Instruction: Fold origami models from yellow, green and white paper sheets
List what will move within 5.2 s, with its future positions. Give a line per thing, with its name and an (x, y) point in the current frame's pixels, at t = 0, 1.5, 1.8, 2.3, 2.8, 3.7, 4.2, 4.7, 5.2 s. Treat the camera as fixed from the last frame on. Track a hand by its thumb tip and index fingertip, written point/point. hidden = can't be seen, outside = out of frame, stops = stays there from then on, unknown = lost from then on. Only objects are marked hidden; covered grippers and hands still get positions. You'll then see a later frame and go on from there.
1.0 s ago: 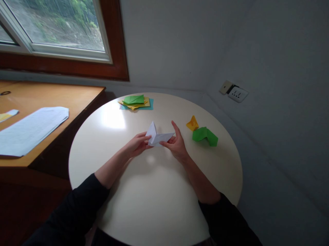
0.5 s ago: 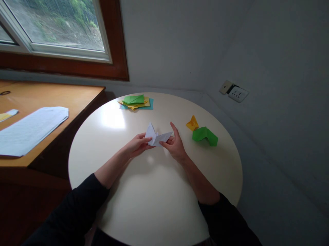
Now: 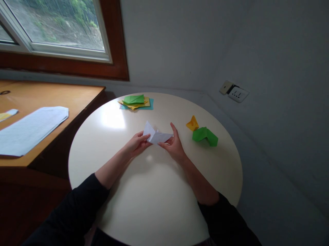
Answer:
white origami paper: (156, 135) (156, 133) (157, 134) (157, 135) (156, 135) (157, 136) (160, 143) (161, 145) (161, 137)
left hand: (151, 135)/(153, 132) (152, 135)/(154, 131) (155, 137)/(155, 134) (155, 134)/(157, 137) (157, 139)/(156, 134) (157, 139)/(155, 134) (158, 142)/(158, 141) (162, 146)/(164, 145) (157, 141)/(158, 141)
right hand: (158, 142)/(171, 123) (161, 138)/(161, 138) (161, 138)/(160, 136) (158, 140)/(157, 139) (159, 141)/(161, 137) (158, 140)/(159, 139) (159, 142)/(158, 141) (161, 142)/(160, 143) (165, 139)/(164, 139)

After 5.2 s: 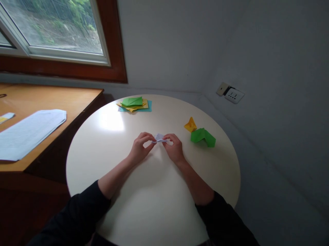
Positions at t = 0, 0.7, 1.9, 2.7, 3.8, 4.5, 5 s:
white origami paper: (160, 139) (149, 129) (156, 150) (149, 152) (152, 144) (151, 122) (152, 118)
left hand: (156, 143)/(157, 143) (142, 131)/(140, 133) (158, 158)/(155, 156) (146, 151)/(145, 151) (153, 142)/(150, 143) (152, 123)/(149, 125) (152, 120)/(149, 117)
right hand: (164, 140)/(163, 140) (170, 137)/(169, 136) (158, 151)/(157, 147) (155, 157)/(147, 149) (158, 138)/(166, 126) (160, 120)/(164, 115) (154, 124)/(156, 117)

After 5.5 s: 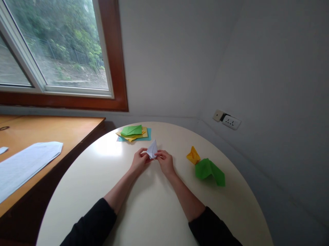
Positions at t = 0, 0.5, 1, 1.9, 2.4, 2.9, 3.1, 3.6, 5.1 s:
white origami paper: (153, 150) (153, 152) (155, 154) (155, 152) (154, 153) (151, 153) (151, 152) (147, 152) (143, 156)
left hand: (152, 154)/(150, 151) (153, 153)/(149, 151) (154, 156)/(153, 153) (153, 152)/(152, 153) (156, 155)/(157, 156) (154, 153)/(155, 154) (153, 152)/(153, 153) (148, 151)/(148, 151) (135, 147)/(137, 146)
right hand: (157, 156)/(155, 154) (159, 157)/(155, 155) (156, 154)/(157, 150) (157, 153)/(160, 147) (155, 155)/(159, 151) (149, 160)/(155, 148) (147, 162)/(152, 150) (149, 159)/(152, 149) (148, 164)/(144, 153)

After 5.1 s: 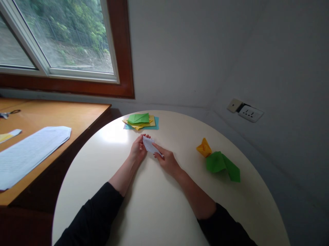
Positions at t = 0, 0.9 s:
left hand: (142, 135)/(144, 135) (137, 134)/(136, 143)
right hand: (156, 154)/(152, 143) (158, 153)/(149, 150)

